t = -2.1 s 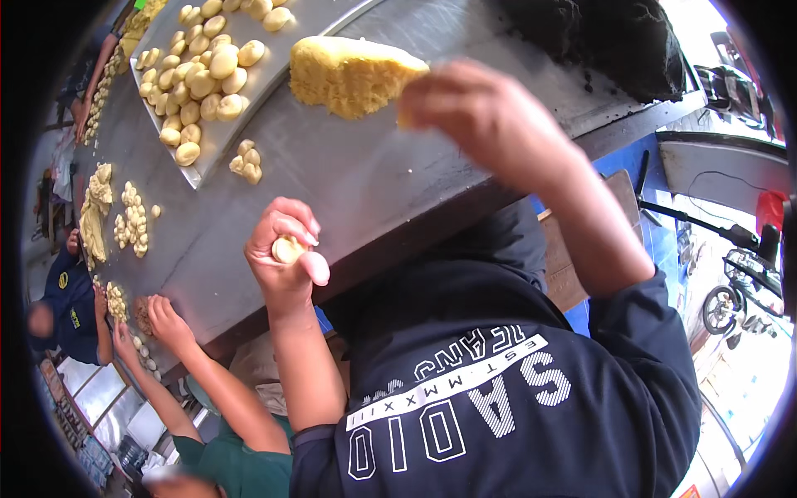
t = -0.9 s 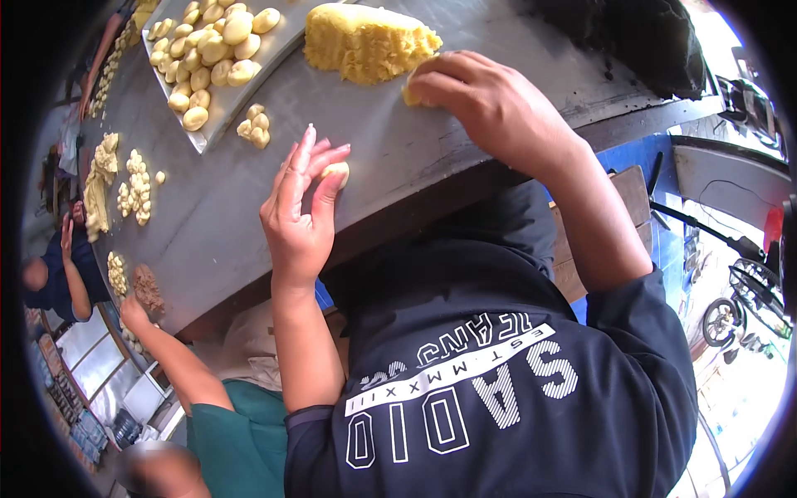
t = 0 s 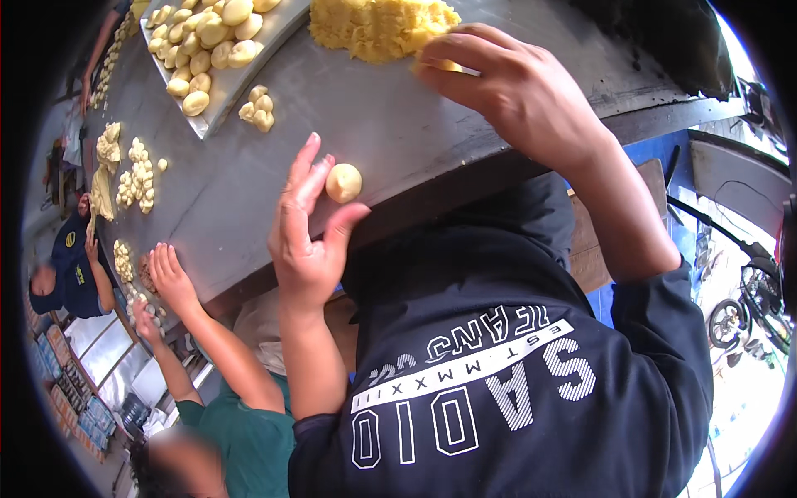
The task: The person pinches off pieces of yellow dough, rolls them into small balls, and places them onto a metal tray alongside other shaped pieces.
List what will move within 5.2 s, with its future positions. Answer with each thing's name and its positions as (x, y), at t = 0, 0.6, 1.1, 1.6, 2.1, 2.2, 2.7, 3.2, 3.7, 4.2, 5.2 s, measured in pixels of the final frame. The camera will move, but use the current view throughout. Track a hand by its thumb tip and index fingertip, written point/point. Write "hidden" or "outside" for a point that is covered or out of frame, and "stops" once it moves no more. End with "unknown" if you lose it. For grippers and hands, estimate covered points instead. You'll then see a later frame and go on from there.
pale dough piece: (247, 112) (247, 112) (248, 109) (278, 157) (314, 164) (315, 164) (318, 165) (322, 166) (328, 153) (364, 193) (304, 176)
yellow filling lump: (430, 67) (437, 103) (453, 97) (453, 81) (467, 97) (455, 95) (444, 81) (436, 120) (350, 153) (367, 193) hidden
left hand: (348, 190)/(332, 160) (350, 127)/(335, 121) (232, 109)/(235, 112) (288, 168)/(273, 146) (315, 170)/(313, 150) (328, 157)/(310, 147) (403, 111)/(390, 108) (301, 164)/(298, 159) (341, 159)/(319, 128) (422, 217)/(382, 175) (301, 153)/(331, 176)
right hand: (468, 93)/(437, 75) (464, 124)/(436, 110) (461, 125)/(446, 105) (460, 103)/(456, 77) (466, 115)/(470, 86) (461, 123)/(456, 96) (450, 104)/(441, 93) (452, 141)/(428, 106) (372, 161)/(358, 143) (375, 178)/(345, 140) (463, 90)/(436, 77)

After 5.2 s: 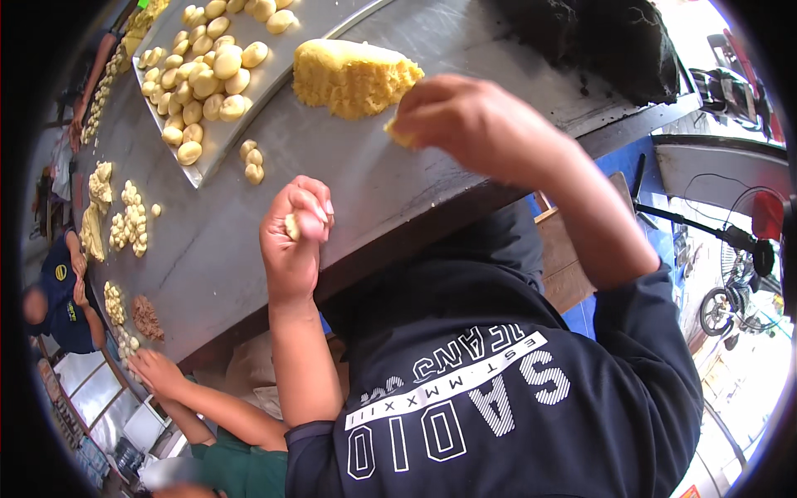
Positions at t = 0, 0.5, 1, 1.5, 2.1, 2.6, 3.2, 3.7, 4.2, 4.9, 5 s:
pale dough piece: (294, 227) (309, 224) (334, 212) (324, 221) (322, 228) (306, 206) hidden hidden hidden hidden hidden
pale dough piece: (254, 174) (254, 174) (254, 174) (254, 174) (254, 174) (254, 174) (220, 182) (305, 219) stops
yellow filling lump: (400, 131) (399, 129) (371, 122) (397, 152) (387, 121) (386, 162) (407, 161) (413, 163) (397, 136) (427, 155) (413, 162)
left hand: (292, 206)/(317, 225) (325, 215)/(327, 215) (332, 213)/(325, 163) (335, 220)/(310, 180) (323, 214)/(311, 211) (299, 218)/(265, 191) (219, 187)/(210, 180) (307, 227)/(296, 209) (360, 112)/(336, 126) (287, 220)/(275, 215) (292, 224)/(283, 220)
right hand: (427, 140)/(403, 131) (429, 151)/(410, 143) (406, 133)/(400, 132) (409, 165)/(397, 155) (407, 155)/(388, 143) (405, 172)/(384, 154) (422, 184)/(409, 160) (410, 178)/(408, 157) (408, 168)/(406, 152) (433, 167)/(424, 141) (420, 180)/(407, 153)

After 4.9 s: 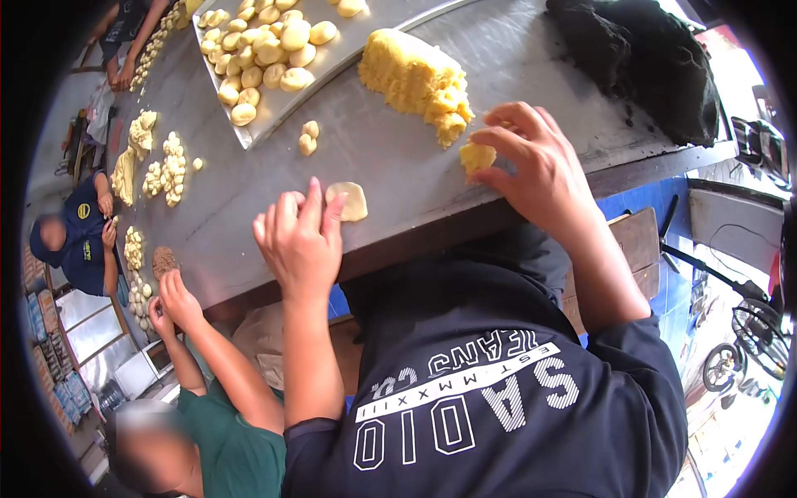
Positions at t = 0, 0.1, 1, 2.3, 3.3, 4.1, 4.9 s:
pale dough piece: (347, 202) (350, 200) (369, 196) (367, 203) (357, 219) (374, 192) (363, 210)
yellow filling lump: (477, 157) (463, 161) (375, 206) hidden hidden hidden hidden
yellow filling lump: hidden hidden hidden hidden (437, 125) (437, 156) (464, 137)
left hand: (330, 195)/(319, 188) (335, 200)/(325, 194) (409, 198)/(381, 187) (385, 197)/(378, 188) (409, 228)/(378, 221) (369, 185)/(361, 142) (370, 217)/(357, 192)
right hand: (480, 169)/(477, 143) (467, 179)/(459, 151) (403, 226)/(389, 216) (446, 173)/(433, 159) (465, 146)/(443, 133) (460, 171)/(447, 166) (473, 165)/(464, 147)

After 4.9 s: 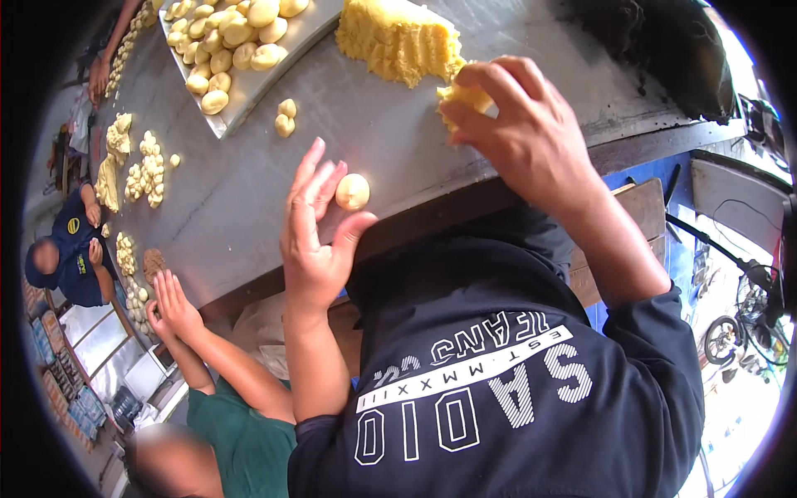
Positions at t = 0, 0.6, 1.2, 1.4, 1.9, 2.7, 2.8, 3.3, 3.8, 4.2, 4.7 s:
pale dough piece: (284, 126) (284, 126) (290, 121) (329, 171) (236, 173) (327, 185) (325, 184) (325, 184) (325, 184) (328, 188) (359, 188)
pale dough piece: (288, 108) (288, 108) (287, 106) (340, 151) (318, 153) (306, 140) (318, 137) (392, 122) (310, 88) (293, 72) (293, 72)
yellow filling lump: (462, 105) (451, 124) (469, 118) (466, 124) (465, 120) (458, 114) (455, 119) (463, 107) (480, 122) (435, 148) (371, 189)
left hand: (361, 199)/(344, 172) (359, 138)/(349, 137) (291, 113)/(282, 108) (336, 175)/(329, 156) (230, 168)/(223, 158) (323, 169)/(312, 152) (335, 129)/(317, 126) (372, 100)/(362, 107) (289, 111)/(247, 101) (311, 188)/(304, 172) (383, 177)/(374, 155)
right hand: (473, 135)/(462, 115) (474, 136)/(466, 133) (466, 145)/(466, 120) (476, 140)/(469, 106) (470, 131)/(470, 114) (454, 136)/(449, 111) (455, 136)/(454, 112) (469, 124)/(472, 113) (484, 133)/(481, 108) (454, 156)/(436, 127) (396, 188)/(379, 168)

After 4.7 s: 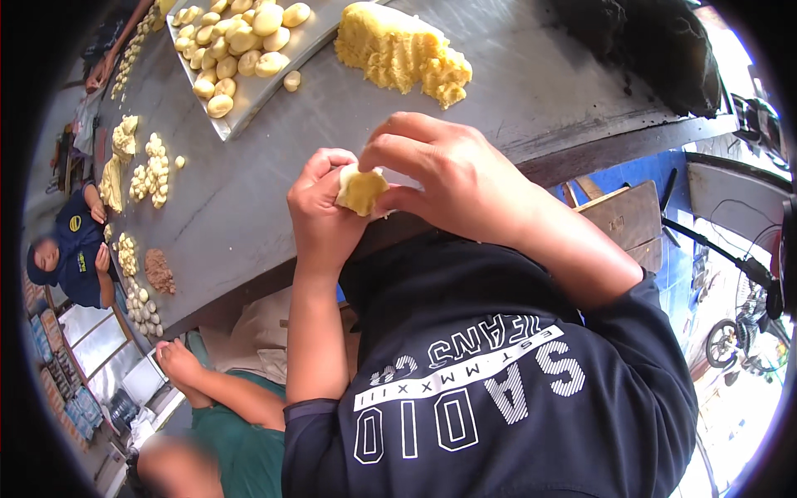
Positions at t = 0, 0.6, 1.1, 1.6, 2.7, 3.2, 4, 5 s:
pale dough piece: (354, 189) (373, 212) (372, 209) (338, 190) (353, 192) (345, 194) (332, 189) hidden
pale dough piece: (293, 81) (293, 81) (293, 81) (293, 81) (293, 81) (293, 81) (293, 81) (285, 133)
yellow filling lump: hidden hidden hidden (433, 82) (439, 91) (445, 122) (465, 119) (449, 110)
left hand: (377, 181)/(369, 160) (425, 215)/(382, 185) (411, 208)/(391, 187) (307, 158)/(352, 197) (360, 187)/(361, 148) (355, 208)/(340, 174) (333, 197)/(313, 176) (294, 136)/(281, 126)
right hand: (388, 189)/(372, 170) (378, 201)/(348, 167) (379, 193)/(349, 165) (452, 110)/(444, 100) (463, 102)/(441, 89) (444, 141)/(450, 122) (468, 137)/(463, 122) (453, 127)/(452, 113)

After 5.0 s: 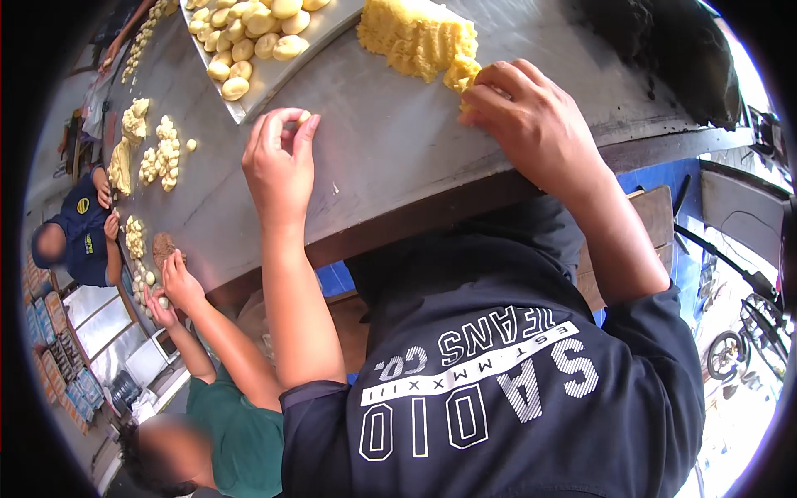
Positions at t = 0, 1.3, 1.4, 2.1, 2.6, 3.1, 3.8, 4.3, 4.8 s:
pale dough piece: (303, 118) (338, 164) (340, 164) (373, 158) (403, 199) (386, 180) (360, 181) (383, 159) (385, 167)
yellow filling lump: (473, 102) (500, 113) (474, 122) (383, 161) hidden hidden hidden hidden hidden
yellow filling lump: hidden hidden hidden hidden hidden hidden (406, 60) (458, 79) (459, 108)
left hand: (312, 122)/(298, 112) (309, 136)/(303, 128) (324, 154)/(318, 151) (408, 158)/(391, 144) (452, 228)/(417, 179) (383, 149)/(386, 172) (415, 177)/(386, 182) (392, 173)/(396, 146) (385, 173)/(380, 127)
right hand: (477, 120)/(477, 106) (494, 122)/(495, 102) (480, 141)/(471, 115) (418, 174)/(399, 154) (404, 176)/(379, 140) (467, 101)/(460, 96) (434, 89)/(432, 81) (483, 89)/(464, 77) (478, 122)/(457, 105)

